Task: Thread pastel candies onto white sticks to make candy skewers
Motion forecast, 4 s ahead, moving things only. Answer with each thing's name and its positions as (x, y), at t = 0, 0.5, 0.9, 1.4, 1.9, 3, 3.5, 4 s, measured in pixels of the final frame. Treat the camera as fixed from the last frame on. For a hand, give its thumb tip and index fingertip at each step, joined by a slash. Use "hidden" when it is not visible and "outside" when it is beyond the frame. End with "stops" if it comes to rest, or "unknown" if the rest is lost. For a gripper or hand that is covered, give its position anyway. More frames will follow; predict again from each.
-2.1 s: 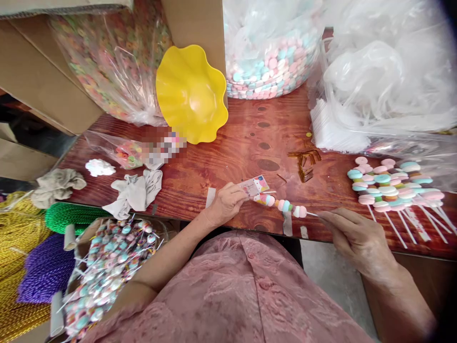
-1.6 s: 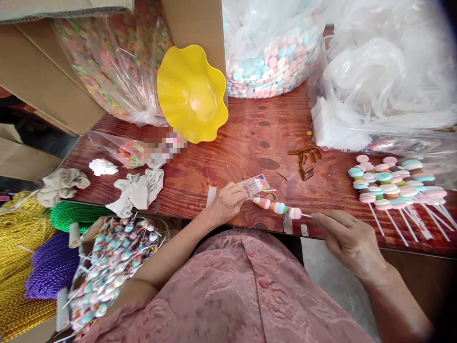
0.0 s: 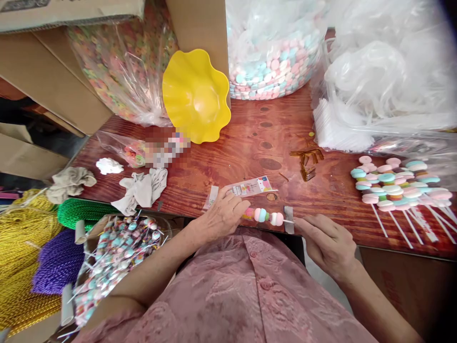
pastel candy skewer: (262, 215) (254, 215) (256, 216) (257, 211) (255, 211) (256, 207) (255, 201) (249, 205)
clear printed candy wrapper: (221, 205) (220, 208) (223, 210) (221, 207) (217, 201) (236, 207) (240, 200) (238, 203)
left hand: (239, 213)/(245, 210) (246, 216)/(239, 213) (247, 215)/(248, 215) (248, 212)/(257, 201) (243, 211)/(261, 194) (238, 211)/(233, 206) (233, 198)/(235, 197) (233, 204)/(236, 203)
right hand: (306, 228)/(291, 222) (295, 217)/(281, 219) (297, 219)/(281, 221) (290, 210)/(280, 211) (273, 210)/(273, 220) (293, 210)/(281, 206) (282, 208)/(280, 215) (277, 212)/(275, 218)

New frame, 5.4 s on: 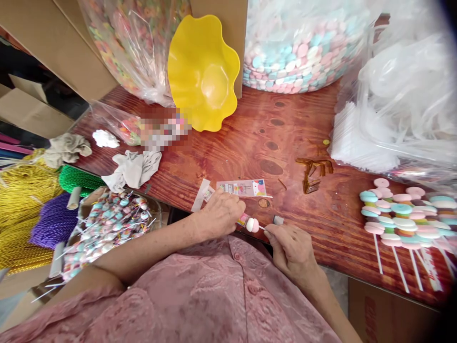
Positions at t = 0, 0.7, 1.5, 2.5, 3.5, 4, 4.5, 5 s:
pastel candy skewer: (245, 220) (247, 223) (247, 227) (257, 233) (263, 221) (245, 238) (250, 237) (241, 229)
clear printed candy wrapper: (239, 216) (244, 222) (245, 227) (254, 233) (262, 222) (241, 239) (245, 238) (237, 229)
left hand: (230, 217)/(234, 215) (244, 227)/(247, 211) (253, 225)/(254, 230) (258, 227)/(259, 232) (265, 222)/(254, 232) (264, 236)/(251, 240) (263, 237)/(253, 239) (258, 231)/(252, 232)
right hand: (270, 234)/(265, 236) (263, 226)/(258, 230) (265, 230)/(261, 234) (252, 235)/(252, 238) (275, 225)/(273, 222) (273, 230)/(264, 228) (273, 233)/(265, 230) (269, 224)/(266, 231)

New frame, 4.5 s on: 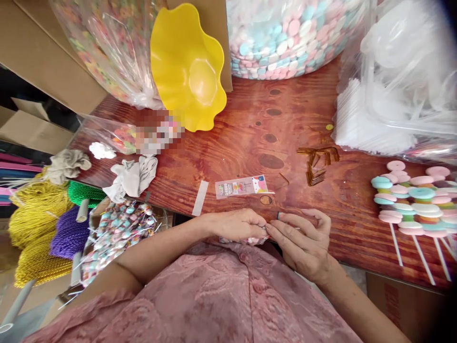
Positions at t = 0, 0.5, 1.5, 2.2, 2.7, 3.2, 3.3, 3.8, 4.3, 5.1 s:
pastel candy skewer: (252, 239) (243, 231) (228, 217) (245, 226) (232, 211) (224, 205) (223, 205) (223, 205) (215, 197) (248, 139)
clear printed candy wrapper: (247, 240) (238, 231) (225, 216) hidden hidden (210, 206) (209, 207) (208, 206) (215, 194) (237, 153)
clear printed candy wrapper: (241, 187) (241, 187) (241, 187) (241, 187) (241, 187) (241, 187) (241, 187) (241, 187) (232, 170) (316, 139)
left hand: (266, 238)/(255, 241) (261, 231)/(255, 232) (248, 225)/(248, 227) (251, 227)/(247, 233) (237, 216)/(237, 218) (226, 209)/(229, 208) (226, 209)/(229, 207) (228, 209)/(231, 205) (217, 195)/(222, 200) (281, 116)/(254, 136)
right hand: (276, 233)/(268, 230) (272, 223)/(270, 230) (260, 217)/(262, 224) (261, 222)/(258, 227) (263, 213)/(257, 203) (262, 207)/(258, 194) (261, 207)/(257, 196) (260, 189)/(255, 182) (256, 174)/(256, 177) (350, 160)/(378, 124)

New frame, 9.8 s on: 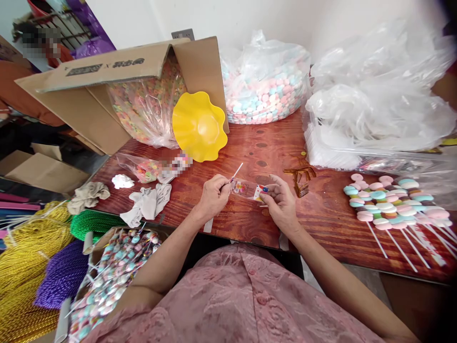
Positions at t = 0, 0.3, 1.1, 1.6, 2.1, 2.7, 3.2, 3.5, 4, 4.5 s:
pastel candy skewer: (226, 189) (227, 188) (227, 188) (225, 188) (227, 187) (229, 190) (222, 191) (212, 215) (216, 218) (231, 219)
clear printed candy wrapper: hidden hidden hidden hidden hidden hidden hidden (209, 221) (214, 222) (229, 224)
clear printed candy wrapper: (248, 191) (248, 190) (250, 190) (248, 190) (250, 190) (247, 195) (242, 202) (240, 197) stops
left hand: (230, 184)/(232, 191) (229, 185)/(231, 193) (230, 185)/(231, 192) (227, 185)/(230, 193) (230, 185)/(232, 191) (230, 189)/(232, 196) (222, 191)/(225, 199) (219, 204)/(219, 211) (223, 206)/(222, 213) (239, 203)/(238, 211)
right hand: (262, 195)/(269, 178) (261, 195)/(269, 178) (262, 192)/(270, 177) (261, 194)/(268, 178) (262, 193)/(270, 177) (259, 194)/(260, 179) (257, 223)/(255, 221) (260, 211)/(257, 212) (289, 213)/(285, 210) (284, 198)/(282, 201)

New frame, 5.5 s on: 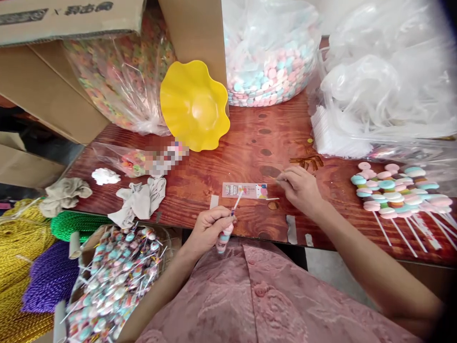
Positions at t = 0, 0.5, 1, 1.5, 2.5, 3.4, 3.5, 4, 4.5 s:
pastel candy skewer: (226, 233) (268, 231) (265, 227) (262, 234) (263, 231) (260, 258) (261, 250) (275, 195) (316, 220)
clear printed candy wrapper: (224, 239) (236, 239) (247, 239) (259, 239) (259, 236) (253, 255) (254, 248) (272, 189) (313, 227)
gold twist tie: (274, 178) (277, 214) (274, 231) (275, 210) (274, 213) (291, 263) (291, 264) (282, 215) (319, 209)
left hand: (235, 216)/(237, 226) (271, 232)/(275, 238) (268, 229)/(269, 240) (275, 216)/(269, 224) (279, 215)/(269, 224) (291, 269)/(280, 266) (279, 260)/(270, 260) (290, 224)/(289, 233) (319, 226)/(324, 217)
right hand: (279, 181)/(276, 185) (278, 224)/(272, 225) (271, 226)/(265, 229) (279, 219)/(266, 212) (278, 223)/(277, 227) (294, 261)/(285, 263) (294, 259)/(289, 264) (292, 215)/(293, 227) (325, 214)/(316, 218)

